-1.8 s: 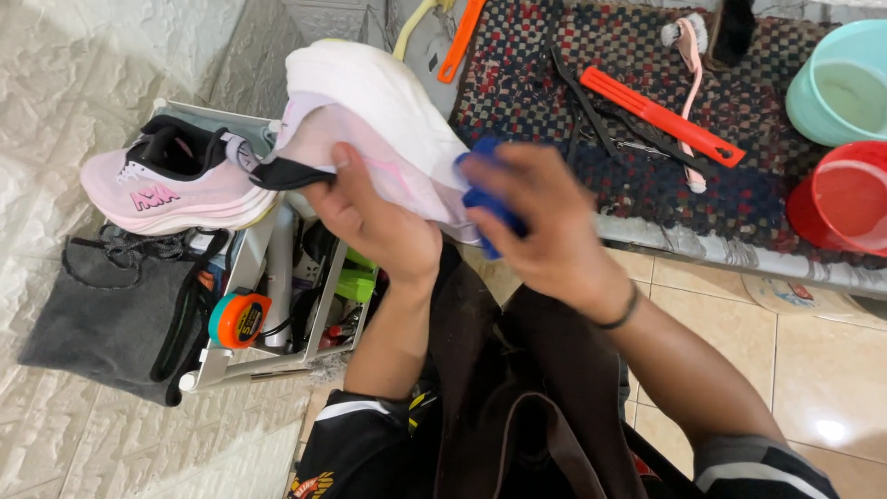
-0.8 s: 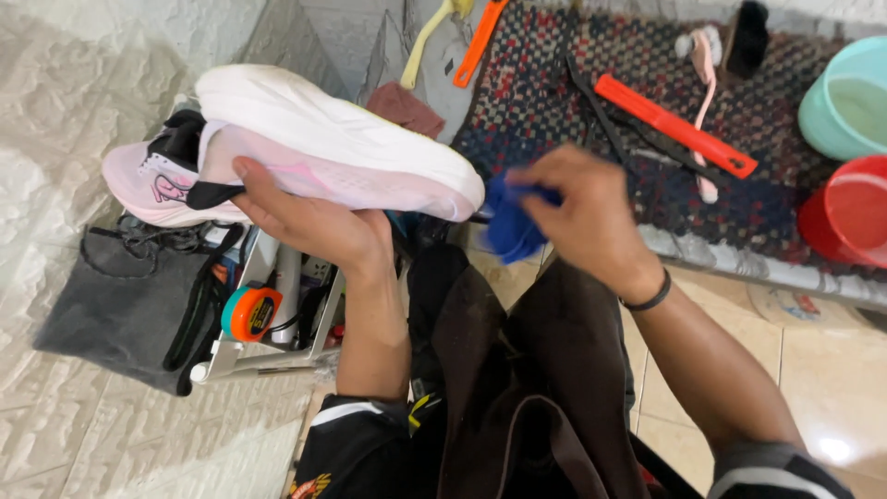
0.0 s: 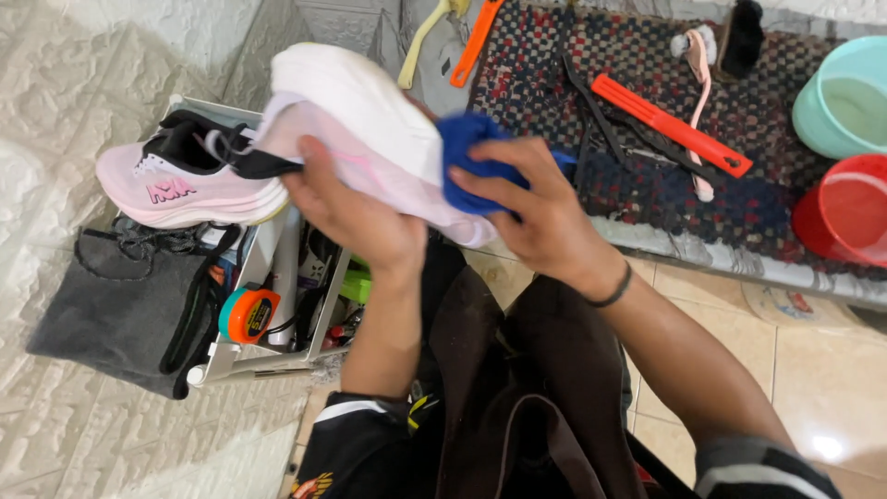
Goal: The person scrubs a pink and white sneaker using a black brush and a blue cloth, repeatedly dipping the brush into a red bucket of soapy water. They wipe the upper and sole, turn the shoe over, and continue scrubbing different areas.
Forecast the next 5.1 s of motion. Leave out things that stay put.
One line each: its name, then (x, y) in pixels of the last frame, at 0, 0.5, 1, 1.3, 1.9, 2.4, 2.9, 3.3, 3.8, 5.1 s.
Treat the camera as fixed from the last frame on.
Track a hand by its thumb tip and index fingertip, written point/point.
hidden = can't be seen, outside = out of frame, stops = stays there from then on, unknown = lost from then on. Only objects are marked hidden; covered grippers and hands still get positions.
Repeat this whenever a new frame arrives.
pink and white sneaker: (367, 141) (366, 154) (482, 164) (506, 176) (528, 158) (533, 160) (488, 209) (488, 218) (488, 224) (531, 214)
blue cloth: (482, 164) (500, 166) hidden hidden hidden hidden (516, 143) stops
black brush: (635, 141) (635, 141) (635, 141) (635, 141) (635, 141) (635, 141) (635, 141) (604, 128) (608, 109) hidden
left hand: (309, 147)/(294, 127) (270, 141)/(280, 108) (421, 96)/(438, 75) (432, 145)/(453, 149) (450, 292)/(446, 301) (403, 223)/(405, 221) (439, 197)/(437, 187) (450, 211)/(449, 207) (452, 213)/(450, 213) (545, 156)/(506, 160)
right hand: (497, 188)/(457, 177) (505, 144)/(498, 124) (525, 224)/(516, 137) (553, 241)/(563, 130) (585, 229)/(580, 126) (590, 229)/(579, 138) (534, 254)/(524, 184) (583, 142)/(589, 125) (610, 110)/(596, 118) unknown

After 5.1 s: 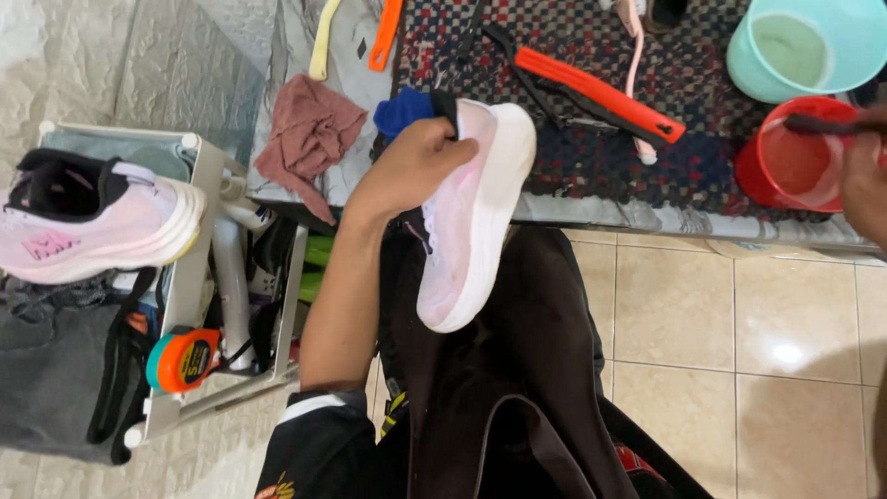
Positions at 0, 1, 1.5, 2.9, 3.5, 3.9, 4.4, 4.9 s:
pink and white sneaker: (468, 208) (482, 211) (479, 214) (363, 197) (362, 160) (325, 153) (439, 164) (433, 174)
blue cloth: (406, 114) (406, 114) (406, 114) (446, 128) (445, 199) (461, 159) (444, 205) (444, 205)
black brush: hidden (547, 148) (552, 135) (631, 85) (631, 85) (631, 85) (629, 79) (664, 81)
left hand: (475, 142)/(432, 154) (494, 143)/(449, 152) (486, 144)/(438, 156) (333, 170)/(342, 206) (360, 164)/(361, 200) (264, 152)/(289, 166) (412, 107)/(393, 117) (418, 153)/(399, 119)

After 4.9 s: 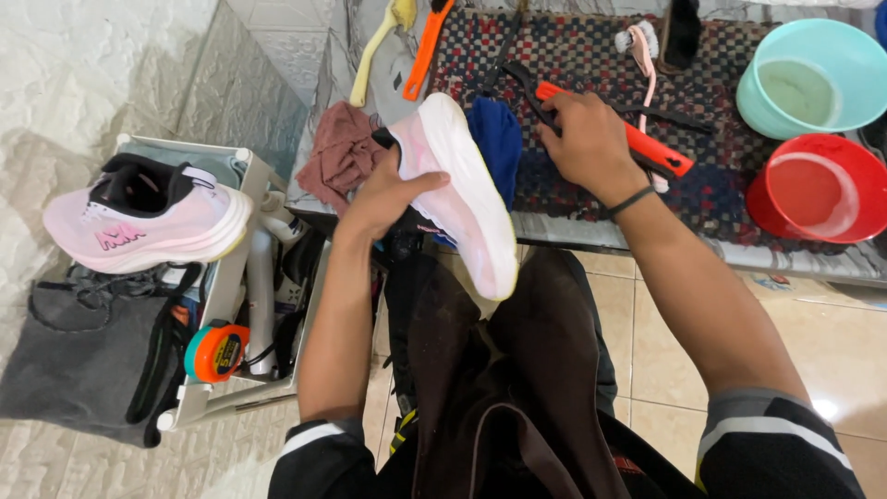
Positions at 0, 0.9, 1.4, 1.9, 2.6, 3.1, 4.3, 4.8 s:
pink and white sneaker: (457, 194) (486, 159) (487, 155) (495, 158) (503, 154) stops
black brush: (617, 150) (846, 83) outside (701, 168) (553, 202) (551, 175) (550, 233) (559, 239)
left hand: (445, 174)/(429, 144) (484, 167)/(462, 106) (488, 166)/(463, 106) (494, 164)/(451, 93) (501, 168)/(484, 107) (501, 169)/(491, 125) (496, 166)/(487, 128) (499, 163)/(489, 117)
right hand: (548, 123)/(551, 107) (868, 98)/(857, 76) outside (751, 159)/(757, 161) (569, 173)/(594, 194) (572, 148)/(597, 170) (574, 207)/(605, 237) (678, 151)/(668, 195)

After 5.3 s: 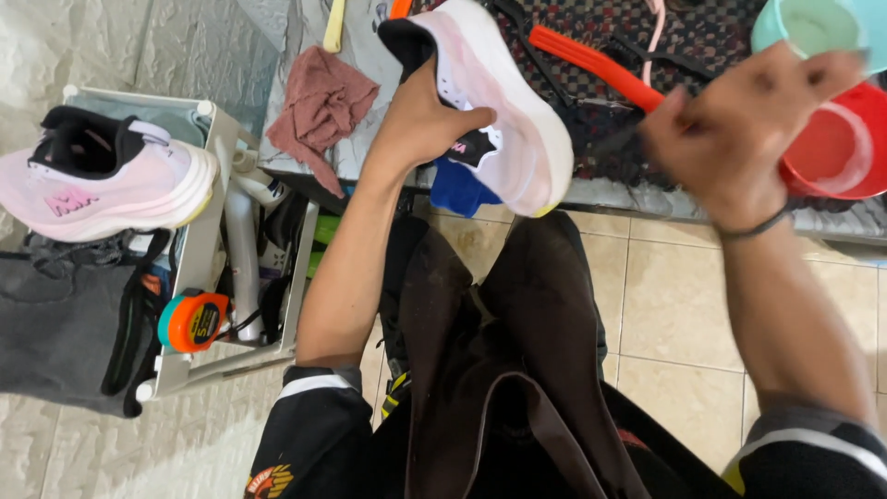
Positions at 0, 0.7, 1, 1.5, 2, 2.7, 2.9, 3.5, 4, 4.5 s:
pink and white sneaker: (496, 108) (479, 110) (482, 112) (495, 110) (489, 110) (477, 110) (473, 110) (475, 112) (475, 112) (482, 113)
black brush: (626, 136) (835, 160) (802, 151) (736, 133) (609, 153) (565, 160) (568, 152) (554, 143) (555, 120) (542, 114)
left hand: (491, 113)/(472, 59) (470, 109)/(466, 78) (472, 56)/(407, 50) (501, 87)/(429, 62) (497, 82)/(413, 36) (491, 85)/(408, 31) (489, 86)/(406, 32) (489, 87)/(409, 31) (487, 87)/(408, 32) (496, 86)/(416, 32)
right hand: (686, 101)/(728, 124) (850, 174)/(855, 146) unknown

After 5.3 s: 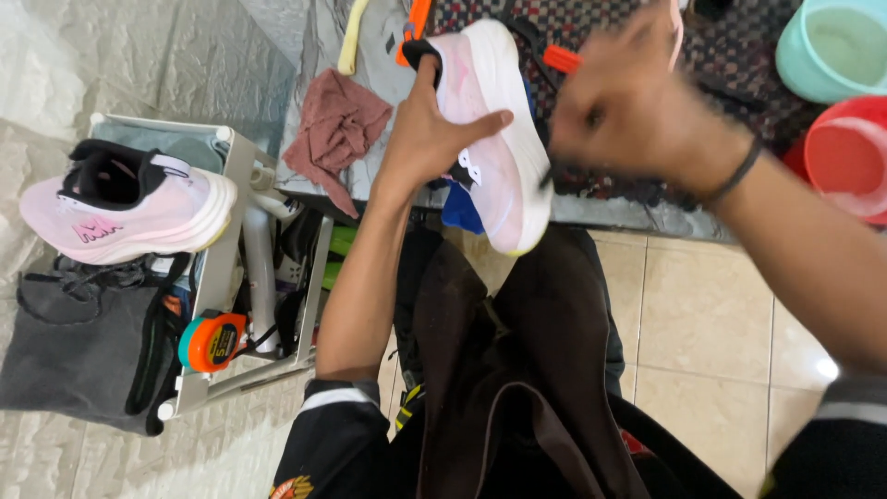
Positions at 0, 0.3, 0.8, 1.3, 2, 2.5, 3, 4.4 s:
pink and white sneaker: (493, 136) (484, 132) (484, 136) (491, 137) (497, 140) (498, 143) (508, 150) (524, 144)
black brush: (557, 164) (600, 118) (570, 137) (553, 174) (592, 109) (843, 102) (885, 138) (537, 217)
left hand: (507, 111)/(430, 54) (496, 113)/(419, 55) (498, 121)/(419, 59) (505, 129)/(426, 59) (514, 136)/(453, 82) (521, 157)/(453, 91) (527, 174)/(464, 97) (527, 164)/(496, 58)
right hand: (563, 113)/(580, 133) (582, 93)/(614, 123) (595, 98)/(608, 119) (561, 132)/(587, 160) (617, 81)/(633, 96) (868, 115)/(851, 124) outside (539, 155)/(559, 186)

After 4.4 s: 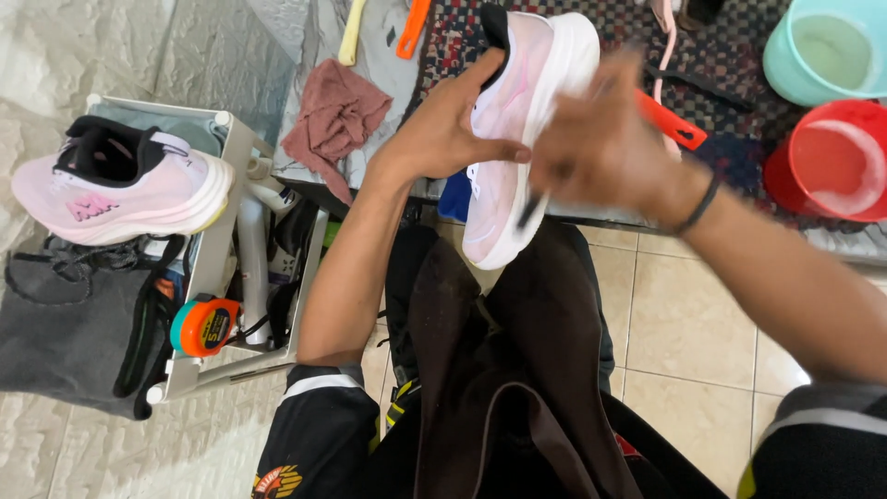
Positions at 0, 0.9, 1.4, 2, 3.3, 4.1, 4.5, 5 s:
pink and white sneaker: (524, 136) (519, 132) (511, 131) (437, 134) (293, 110) (391, 168) (386, 191) (374, 245)
blue cloth: (455, 197) (455, 197) (455, 197) (455, 197) (527, 190) (531, 121) stops
black brush: (538, 201) (534, 221) (515, 267) (680, 119) stops
left hand: (527, 155)/(499, 51) (522, 149)/(489, 50) (518, 144)/(479, 48) (440, 132)/(401, 77) (331, 135)/(275, 126) (346, 182)/(285, 154) (355, 219)/(294, 200) (349, 268)/(294, 241)
right hand: (538, 145)/(558, 176) (558, 149)/(557, 176) (530, 221)/(554, 197) (575, 126)/(571, 101) (546, 176)/(543, 157) (586, 196)/(570, 181) (607, 295)/(569, 306) (576, 208)/(576, 195)

